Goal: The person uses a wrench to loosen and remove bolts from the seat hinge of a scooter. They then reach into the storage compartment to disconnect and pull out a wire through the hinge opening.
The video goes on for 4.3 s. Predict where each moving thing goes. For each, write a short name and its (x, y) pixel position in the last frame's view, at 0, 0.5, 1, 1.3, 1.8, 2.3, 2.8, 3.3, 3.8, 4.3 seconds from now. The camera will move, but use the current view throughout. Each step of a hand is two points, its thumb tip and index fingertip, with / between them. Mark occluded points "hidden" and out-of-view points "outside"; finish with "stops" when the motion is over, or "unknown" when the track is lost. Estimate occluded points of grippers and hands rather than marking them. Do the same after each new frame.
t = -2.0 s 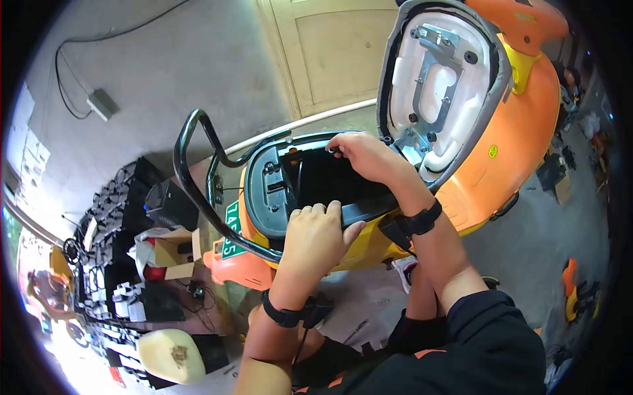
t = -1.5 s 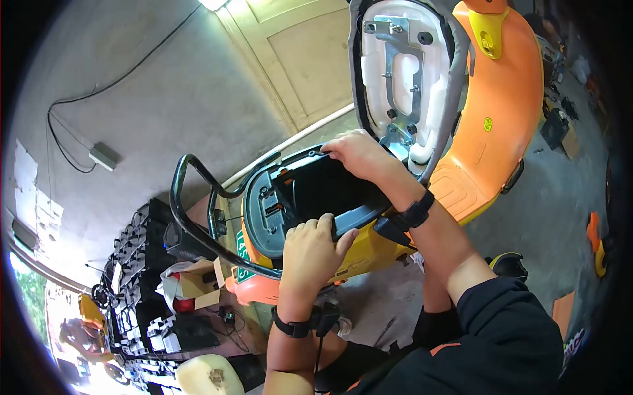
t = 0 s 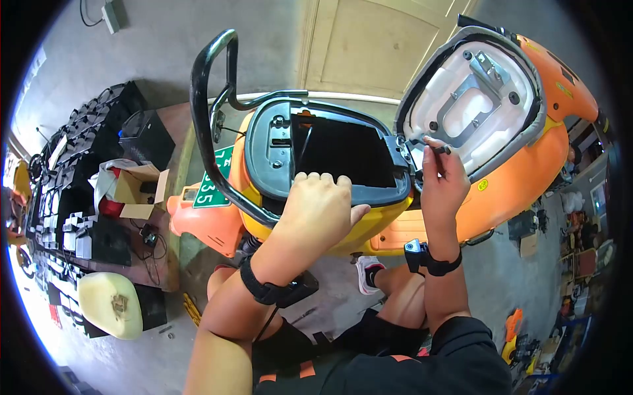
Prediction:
small dark metal wrench: (435, 147) (400, 127) (428, 126) (415, 126) (410, 127) (406, 130) (401, 128) hidden hidden hidden
right hand: (425, 151)/(429, 145) (400, 131)/(405, 125) (410, 125)/(409, 120) (403, 137)/(405, 130) (405, 138)/(405, 134) (404, 137)/(408, 135) (398, 135)/(410, 137) stops

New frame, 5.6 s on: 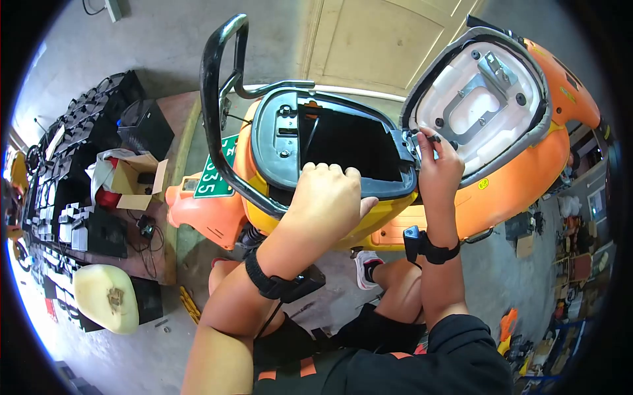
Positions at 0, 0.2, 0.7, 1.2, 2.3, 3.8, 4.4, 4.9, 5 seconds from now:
small dark metal wrench: (431, 139) (418, 144) (399, 144) (395, 139) (399, 123) (397, 123) (403, 125) stops
left hand: (372, 200)/(344, 185) (371, 200)/(344, 186) (377, 197)/(358, 174) (391, 144)/(382, 143) (396, 122)/(386, 128) (394, 122)/(386, 124) (398, 122)/(393, 121) (403, 131)/(395, 126) (404, 130)/(397, 125)
right hand: (421, 135)/(423, 130) (412, 144)/(415, 136) (398, 151)/(403, 138) (397, 144)/(402, 137) (372, 178)/(381, 186) (373, 173)/(377, 180) (374, 175)/(376, 182) (375, 185)/(379, 188) (376, 185)/(380, 188)

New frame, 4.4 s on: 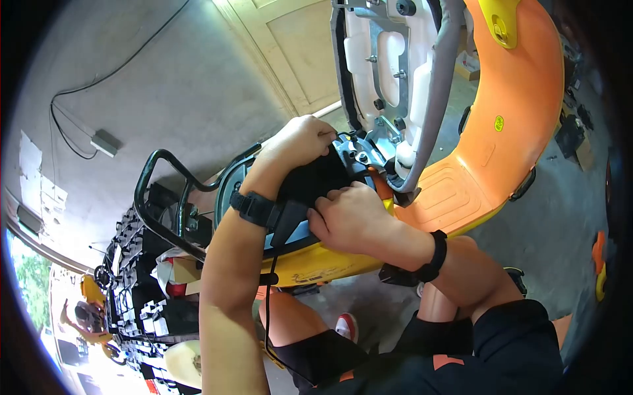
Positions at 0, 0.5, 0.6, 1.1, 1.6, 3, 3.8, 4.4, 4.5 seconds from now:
small dark metal wrench: (340, 135) (344, 139) (343, 138) (340, 134) (338, 122) (344, 151) (353, 133) (349, 137) (348, 137)
left hand: (329, 138)/(330, 138) (337, 144)/(332, 143) (338, 142)/(332, 140) (329, 135)/(330, 132) (332, 120)/(326, 127) (344, 145)/(334, 166) (343, 136)/(349, 134) (339, 138)/(350, 135) (335, 140)/(346, 137)

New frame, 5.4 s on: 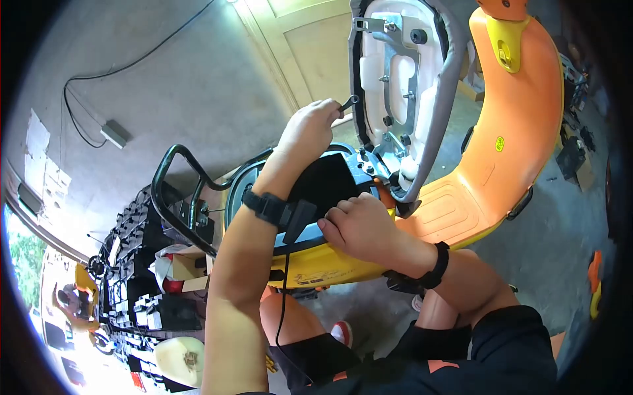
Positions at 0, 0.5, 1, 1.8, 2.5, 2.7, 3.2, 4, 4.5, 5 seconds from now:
small dark metal wrench: (346, 105) (357, 148) (363, 147) (350, 114) (355, 152) (354, 150) (353, 147) (359, 147) (357, 147) (348, 150)
left hand: (334, 120)/(336, 117) (347, 148)/(354, 146) (343, 160)/(355, 152) (339, 125)/(341, 117) (350, 157)/(359, 151) (346, 156)/(353, 151) (331, 152)/(347, 142) (346, 151)/(350, 143) (342, 151)/(348, 144) (333, 154)/(343, 148)

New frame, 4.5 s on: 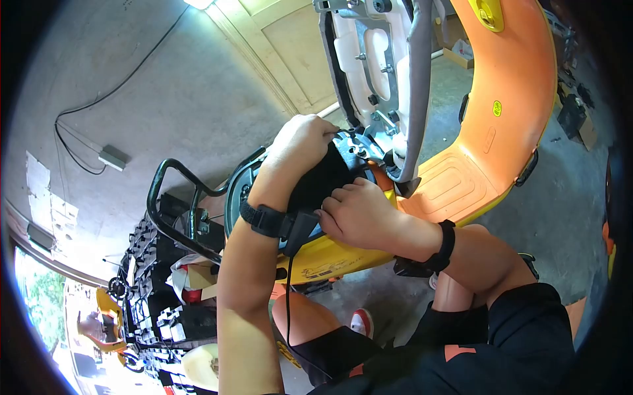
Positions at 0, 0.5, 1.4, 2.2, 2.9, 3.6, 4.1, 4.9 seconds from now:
left hand: (329, 138)/(335, 130) (322, 142)/(332, 135) (328, 137)/(339, 128) (318, 152)/(340, 137) (320, 140)/(332, 127) (333, 142)/(352, 130) (328, 151)/(353, 132) (335, 150)/(356, 128)

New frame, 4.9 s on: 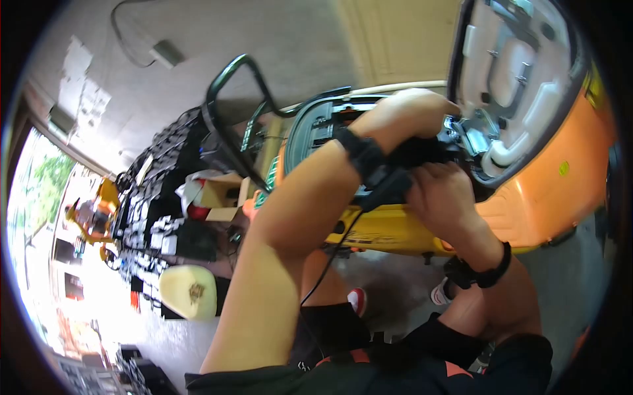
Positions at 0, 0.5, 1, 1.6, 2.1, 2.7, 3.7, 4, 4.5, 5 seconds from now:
small dark metal wrench: hidden hidden (446, 114) (447, 116) (452, 115) (452, 116) (445, 101) (442, 97) (445, 112) (449, 114)
left hand: (433, 124)/(458, 114) (430, 113)/(449, 110) (432, 119)/(454, 116) (437, 121)/(456, 117) (442, 118)/(460, 110) (443, 117)/(455, 118) (428, 101)/(429, 102) (426, 91)/(428, 93) (435, 110)/(431, 111) (443, 119)/(431, 115)

